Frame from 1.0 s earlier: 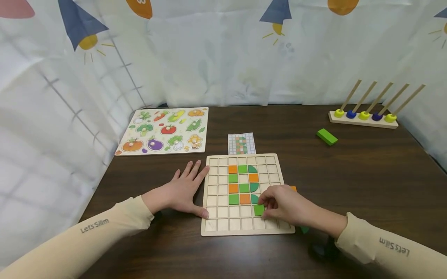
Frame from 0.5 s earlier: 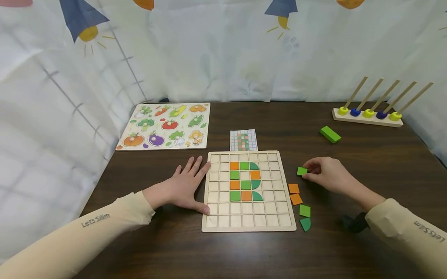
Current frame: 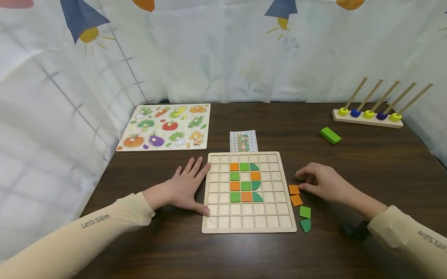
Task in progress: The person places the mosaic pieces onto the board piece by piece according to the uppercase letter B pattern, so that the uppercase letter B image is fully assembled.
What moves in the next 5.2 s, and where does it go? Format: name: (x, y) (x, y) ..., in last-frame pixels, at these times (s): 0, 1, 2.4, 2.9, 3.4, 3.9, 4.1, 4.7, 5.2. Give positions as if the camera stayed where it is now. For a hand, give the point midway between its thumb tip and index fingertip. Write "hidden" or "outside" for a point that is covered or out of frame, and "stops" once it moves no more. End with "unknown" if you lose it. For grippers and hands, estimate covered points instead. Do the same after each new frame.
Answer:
orange square tile: (294, 189) (296, 188) (239, 205) (236, 209) stops
right hand: (293, 184) (294, 191) (237, 209) (233, 215) (232, 215) (232, 215) (232, 215) (246, 203) (292, 192)

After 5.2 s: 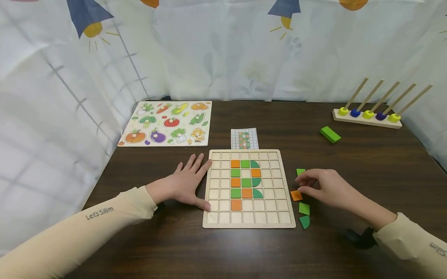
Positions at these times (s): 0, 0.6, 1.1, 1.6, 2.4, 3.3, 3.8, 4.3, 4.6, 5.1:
light green square tile: (304, 208) (304, 208) (305, 206) (305, 204) (277, 202) (240, 213) (238, 216) stops
right hand: (292, 190) (298, 198) (301, 207) (302, 209) (273, 205) (237, 219) (234, 223) stops

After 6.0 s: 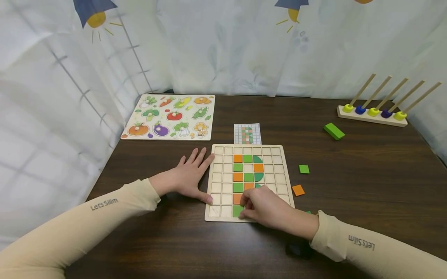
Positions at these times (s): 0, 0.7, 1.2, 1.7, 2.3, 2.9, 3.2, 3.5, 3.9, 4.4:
orange square tile: (298, 190) (298, 190) (298, 190) (298, 190) (285, 190) (254, 205) (252, 211) stops
right hand: (235, 217) (270, 191) (299, 185) (295, 192) (283, 195) (252, 211) (249, 216) stops

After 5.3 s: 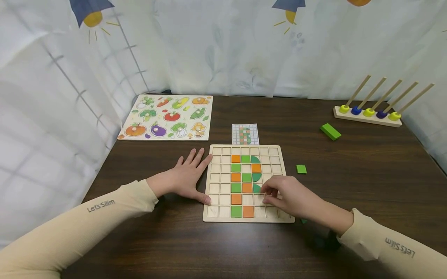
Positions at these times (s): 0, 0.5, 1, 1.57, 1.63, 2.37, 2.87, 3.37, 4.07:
light green square tile: (301, 169) (301, 169) (301, 169) (301, 169) (301, 169) (289, 176) (262, 199) stops
right hand: (258, 201) (295, 190) (300, 202) (299, 173) (298, 173) (285, 180) (257, 205) (254, 205) (255, 194)

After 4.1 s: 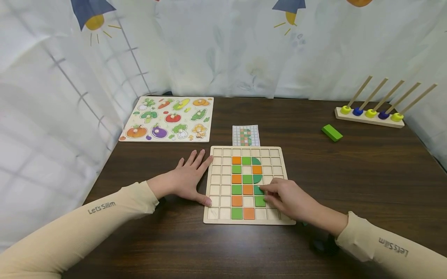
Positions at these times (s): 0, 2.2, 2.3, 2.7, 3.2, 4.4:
dark green quarter-circle tile: hidden (293, 198) (286, 201) (263, 212) stops
right hand: (256, 196) (286, 199) (280, 202) (259, 213) (257, 214) (254, 209)

